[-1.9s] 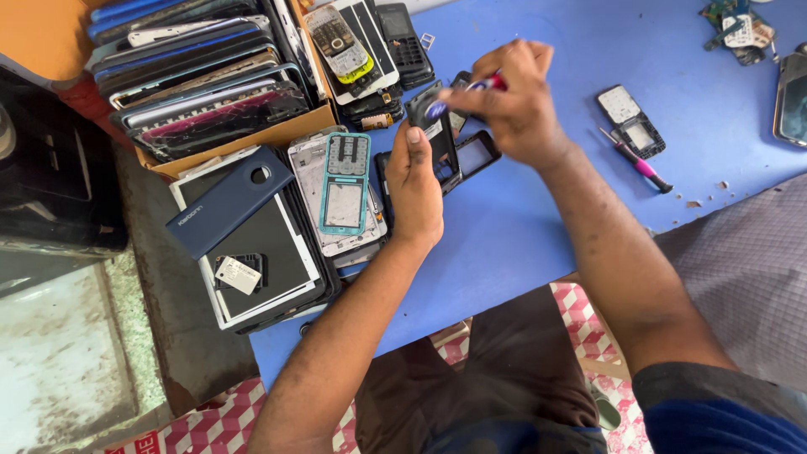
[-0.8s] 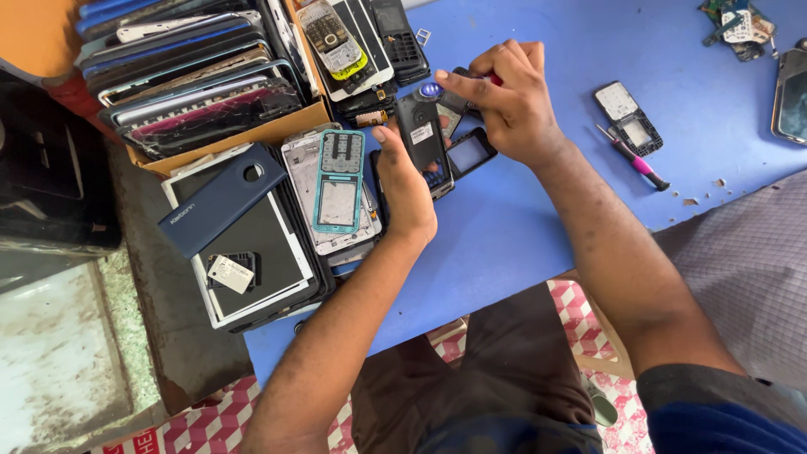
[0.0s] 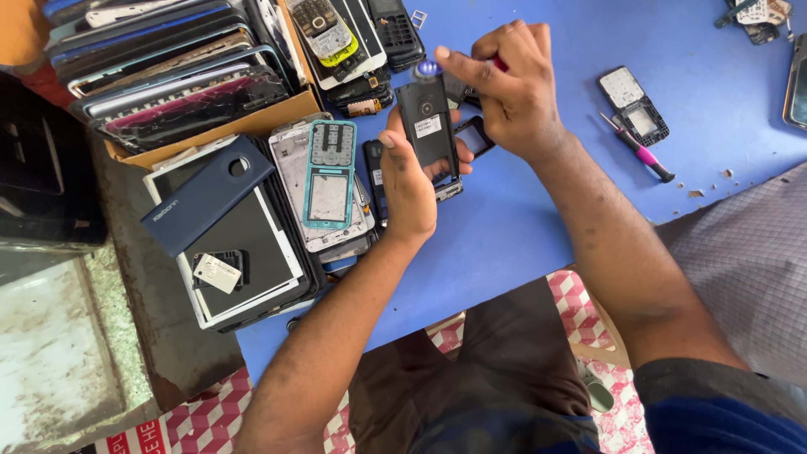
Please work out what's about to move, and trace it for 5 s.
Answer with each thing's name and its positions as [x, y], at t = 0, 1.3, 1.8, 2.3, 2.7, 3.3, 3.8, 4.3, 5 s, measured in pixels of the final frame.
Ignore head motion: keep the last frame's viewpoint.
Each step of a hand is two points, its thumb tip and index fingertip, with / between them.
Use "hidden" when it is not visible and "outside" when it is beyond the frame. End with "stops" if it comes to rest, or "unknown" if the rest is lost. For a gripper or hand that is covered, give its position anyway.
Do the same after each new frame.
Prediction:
black phone housing frame: [430, 136] [427, 140] [447, 145] [476, 163] [471, 161] [441, 125] [459, 143] [478, 140] [437, 136]
blue toothbrush: [464, 66] [460, 103] [490, 81] [514, 67] [533, 57] [485, 77] [483, 100] [511, 78] [479, 97]
left hand: [380, 136]/[432, 101] [400, 156]/[435, 118] [414, 146]/[456, 120] [431, 147]/[491, 140] [428, 140]/[488, 134] [443, 134]/[446, 100] [486, 152]/[457, 106] [493, 161]/[458, 110] [397, 123]/[453, 117]
right hand: [473, 78]/[435, 62] [454, 111]/[465, 94] [466, 93]/[492, 82] [511, 25]/[534, 54] [510, 35]/[512, 49] [484, 79]/[473, 75] [487, 78]/[487, 91] [523, 70]/[517, 86] [475, 87]/[494, 87]

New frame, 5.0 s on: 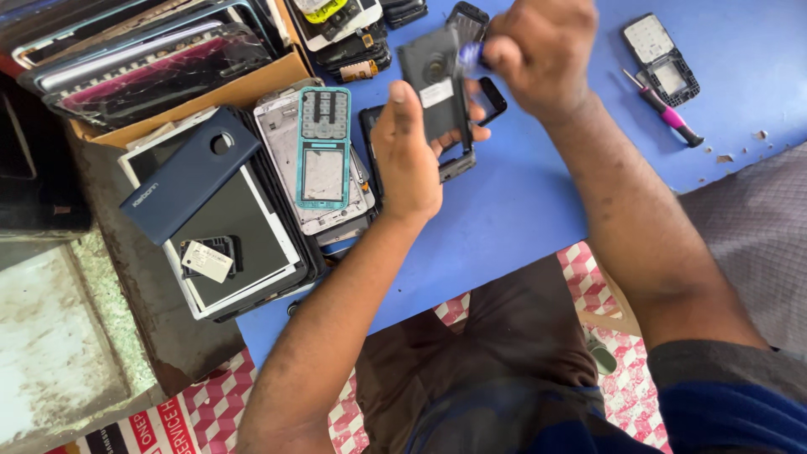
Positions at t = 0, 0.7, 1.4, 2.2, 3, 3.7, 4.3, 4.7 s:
black phone housing frame: [439, 101] [423, 86] [431, 96] [380, 99] [357, 97] [360, 98] [374, 101] [394, 106]
blue toothbrush: [485, 53] [475, 80] [479, 61] [464, 86] [457, 104] [450, 111] [484, 85] [498, 83]
left hand: [394, 87]/[456, 78] [402, 89]/[443, 88] [395, 95]/[423, 66] [317, 135]/[398, 79] [281, 112]/[363, 65] [282, 100]/[363, 61] [292, 95]/[374, 60] [312, 90]/[401, 64]
right hand: [482, 42]/[502, 41] [452, 104]/[501, 60] [455, 86]/[496, 51] [436, 121]/[482, 71] [443, 130]/[476, 78] [442, 143]/[470, 83] [460, 125]/[480, 65] [485, 115]/[496, 59]

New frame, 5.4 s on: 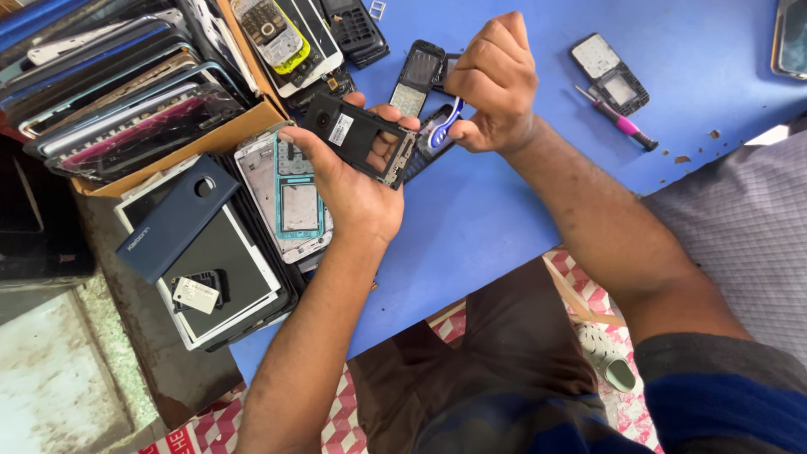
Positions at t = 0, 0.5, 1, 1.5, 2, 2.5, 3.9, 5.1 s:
black phone housing frame: [358, 140] [342, 145] [404, 126] [399, 104] [400, 108] [396, 114] [356, 96] [376, 116]
blue toothbrush: [455, 111] [424, 152] [438, 100] [447, 70] [458, 54] [447, 82] [444, 82] [416, 110]
left hand: [282, 134]/[361, 106] [260, 137]/[342, 115] [368, 125]/[407, 86] [414, 113]/[400, 108] [417, 112]/[396, 96] [388, 109]/[392, 82] [355, 102]/[350, 74] [317, 120]/[359, 70]
right hand: [437, 147]/[447, 96] [420, 165]/[436, 112] [419, 121]/[441, 86] [422, 86]/[455, 59] [425, 58]/[457, 51] [419, 89]/[447, 74] [418, 98]/[449, 82] [392, 137]/[426, 103]

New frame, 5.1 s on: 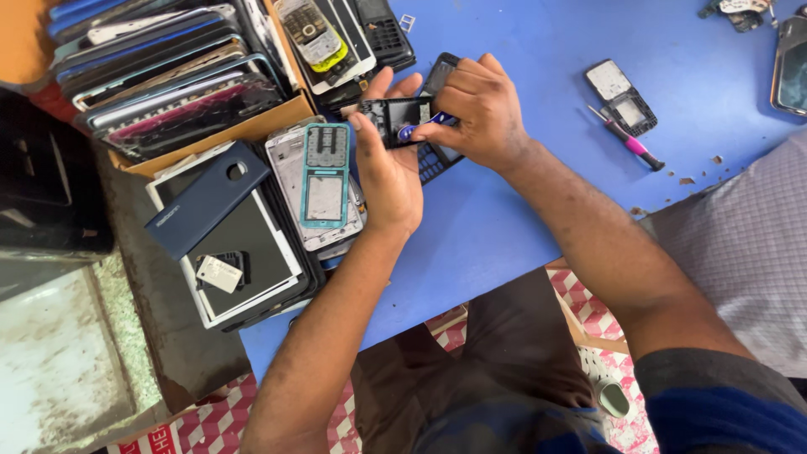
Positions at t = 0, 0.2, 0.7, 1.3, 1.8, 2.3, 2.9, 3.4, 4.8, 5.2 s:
black phone housing frame: [401, 122] [415, 120] [413, 99] [418, 83] [406, 80] [406, 78] [402, 82] [439, 101] [424, 121] [436, 121]
blue toothbrush: [438, 120] [438, 121] [439, 110] [484, 72] [477, 78] [440, 121] [477, 76] [496, 60] [467, 81] [483, 82]
left hand: [347, 121]/[388, 79] [365, 123]/[389, 68] [380, 114]/[388, 82] [382, 117]/[381, 96] [375, 115]/[371, 94] [374, 118]/[370, 96] [375, 119]/[369, 95] [438, 143]/[422, 93] [446, 136]/[431, 113] [454, 138]/[443, 119]
right hand: [413, 144]/[447, 114] [412, 149]/[444, 117] [415, 133]/[463, 109] [442, 82]/[483, 70] [438, 94]/[472, 81] [426, 126]/[456, 101] [446, 83]/[480, 74] [465, 56]/[494, 63] [451, 75]/[471, 79] [458, 72]/[479, 76]

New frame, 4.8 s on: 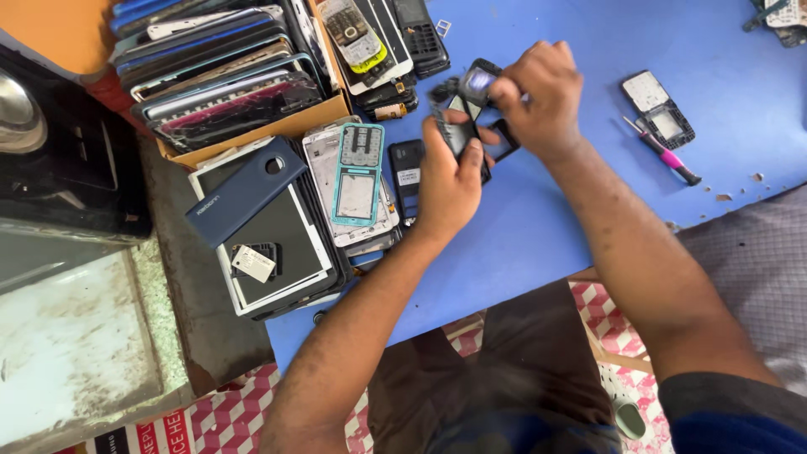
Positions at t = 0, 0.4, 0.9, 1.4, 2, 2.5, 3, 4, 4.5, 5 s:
black phone housing frame: [456, 126] [469, 126] [468, 125] [466, 121] [460, 133] [448, 142] [450, 145] [437, 156] [424, 165] [434, 150]
blue toothbrush: [502, 88] [518, 89] [504, 90] [533, 69] [490, 110] [496, 105] [504, 101] hidden hidden [477, 109]
left hand: [477, 141]/[464, 118] [485, 144]/[476, 124] [479, 141]/[473, 120] [481, 143]/[474, 124] [475, 149]/[460, 132] [473, 150]/[456, 139] [474, 154]/[458, 140] [453, 169]/[433, 149] [430, 168]/[425, 170] [443, 169]/[415, 139]
right hand: [486, 82]/[505, 86] [494, 79]/[514, 83] [487, 86]/[512, 83] [511, 64]/[526, 73] [484, 109]/[505, 96] [482, 110]/[502, 100] [492, 107]/[505, 99] unknown

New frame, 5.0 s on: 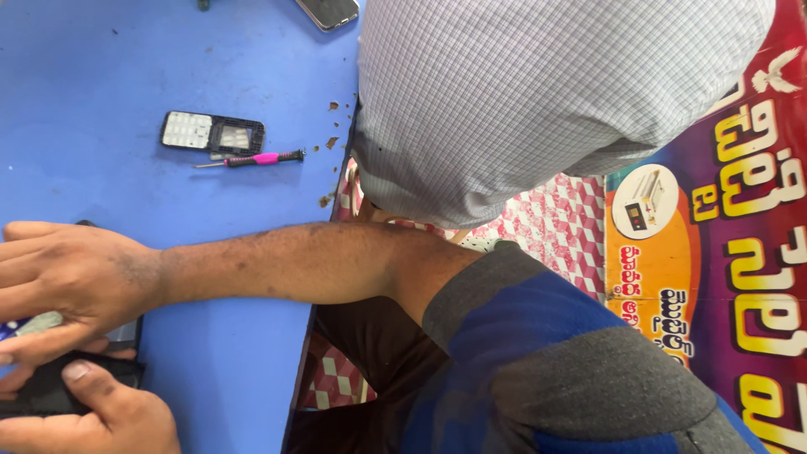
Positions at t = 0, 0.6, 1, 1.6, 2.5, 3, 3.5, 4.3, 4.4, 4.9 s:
black phone housing frame: [48, 385] [24, 380] [22, 382] [12, 381] [11, 398] [13, 394] [31, 384] [19, 387] [11, 393] [2, 394]
blue toothbrush: [10, 328] outside outside outside outside outside outside outside outside outside
left hand: [85, 384]/[9, 405] [71, 355]/[17, 361] [63, 369]/[20, 368] [49, 369]/outside [34, 388]/outside [40, 380]/outside [50, 381]/[10, 372] [54, 390]/[14, 388] [43, 392]/[4, 387] [27, 387]/[2, 383]
right hand: outside [4, 337]/[11, 295] [11, 336]/outside outside outside outside outside outside outside outside

